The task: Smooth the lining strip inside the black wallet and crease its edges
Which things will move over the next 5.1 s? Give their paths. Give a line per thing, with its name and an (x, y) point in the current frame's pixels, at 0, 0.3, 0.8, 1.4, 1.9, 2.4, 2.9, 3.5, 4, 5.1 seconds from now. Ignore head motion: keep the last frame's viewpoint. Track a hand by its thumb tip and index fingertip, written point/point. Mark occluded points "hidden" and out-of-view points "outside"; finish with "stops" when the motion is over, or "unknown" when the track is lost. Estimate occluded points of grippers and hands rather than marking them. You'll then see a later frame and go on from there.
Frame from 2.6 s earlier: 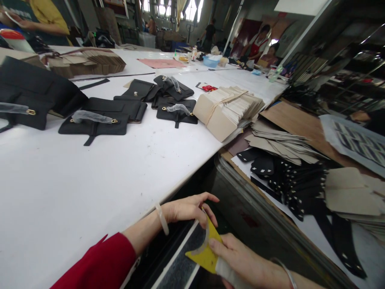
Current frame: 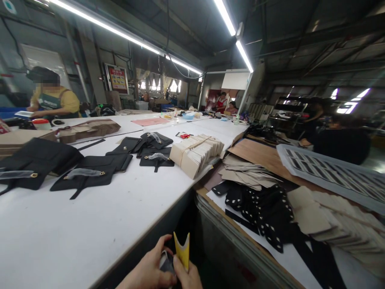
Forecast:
yellow notched scraper tool: (183, 258) (186, 260) (189, 262) (192, 260) (177, 248) (171, 250) (173, 250) (175, 253) (176, 257) (176, 281)
black wallet with white-edged lining strip: (167, 269) outside outside outside outside outside outside outside outside outside
left hand: (168, 284)/(173, 240) (167, 271)/(172, 253) (158, 252)/(171, 254) (160, 259)/(163, 275) (158, 262)/(150, 238) (159, 260)/(163, 240) (159, 257)/(165, 254) (159, 258)/(165, 261) (161, 260)/(166, 263) (156, 269)/(165, 266)
right hand: (176, 256)/(169, 255) (175, 259)/(170, 255) (175, 262)/(173, 259) (184, 259)/outside (168, 232)/(179, 239) (157, 241)/(170, 235) (156, 242)/(169, 237) (157, 244)/(171, 241) (158, 245)/(172, 244) (161, 257)/(175, 264)

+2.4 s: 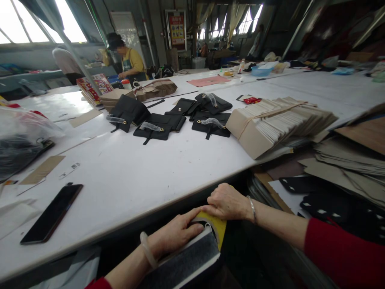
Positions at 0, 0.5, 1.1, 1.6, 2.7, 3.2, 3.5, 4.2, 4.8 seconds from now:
yellow notched scraper tool: (217, 223) (218, 225) (220, 228) (221, 233) (219, 254) (229, 224) (220, 216) (217, 216) (222, 219)
black wallet with white-edged lining strip: (182, 263) (183, 265) (183, 268) (182, 272) (170, 279) (174, 268) (177, 265) (196, 253) (210, 232)
left hand: (203, 228)/(209, 211) (205, 227)/(210, 225) (204, 228)/(209, 232) (206, 230)/(210, 234) (200, 234)/(209, 234) (203, 231)/(208, 231) (204, 229)/(203, 234) (201, 230)/(206, 233) (217, 227)/(210, 230)
right hand: (203, 207)/(216, 208) (202, 208)/(215, 209) (202, 210)/(216, 213) (204, 212)/(218, 216) (206, 225)/(218, 236) (227, 212)/(216, 219) (210, 226)/(207, 219) (212, 232)/(207, 223) (214, 229)/(214, 227)

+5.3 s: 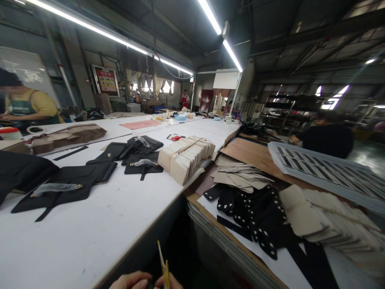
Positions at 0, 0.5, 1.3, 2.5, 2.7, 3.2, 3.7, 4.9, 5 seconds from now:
yellow notched scraper tool: (162, 273) (164, 282) (144, 286) outside outside outside outside outside outside

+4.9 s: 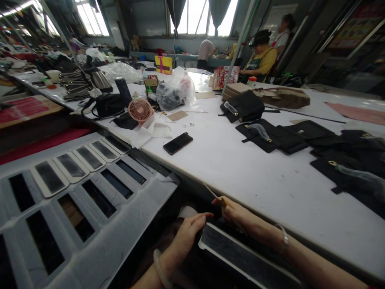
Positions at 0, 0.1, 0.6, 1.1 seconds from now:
yellow notched scraper tool: (221, 202) (219, 204) (214, 207) (214, 213)
black wallet with white-edged lining strip: (247, 257) (246, 256) (241, 250) (243, 259)
right hand: (222, 206)/(214, 206) (213, 210)/(208, 207) (210, 220)/(204, 218) (209, 221)/(203, 219)

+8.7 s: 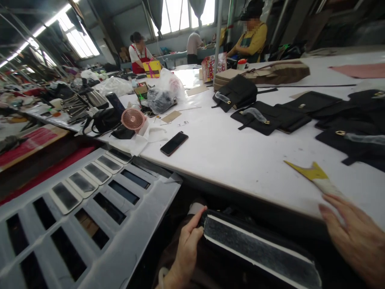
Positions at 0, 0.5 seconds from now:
black wallet with white-edged lining strip: (260, 249) (248, 245)
left hand: (199, 226)/(204, 208) (204, 214)/(207, 206)
right hand: (321, 206)/(317, 193) (327, 259)/(299, 240)

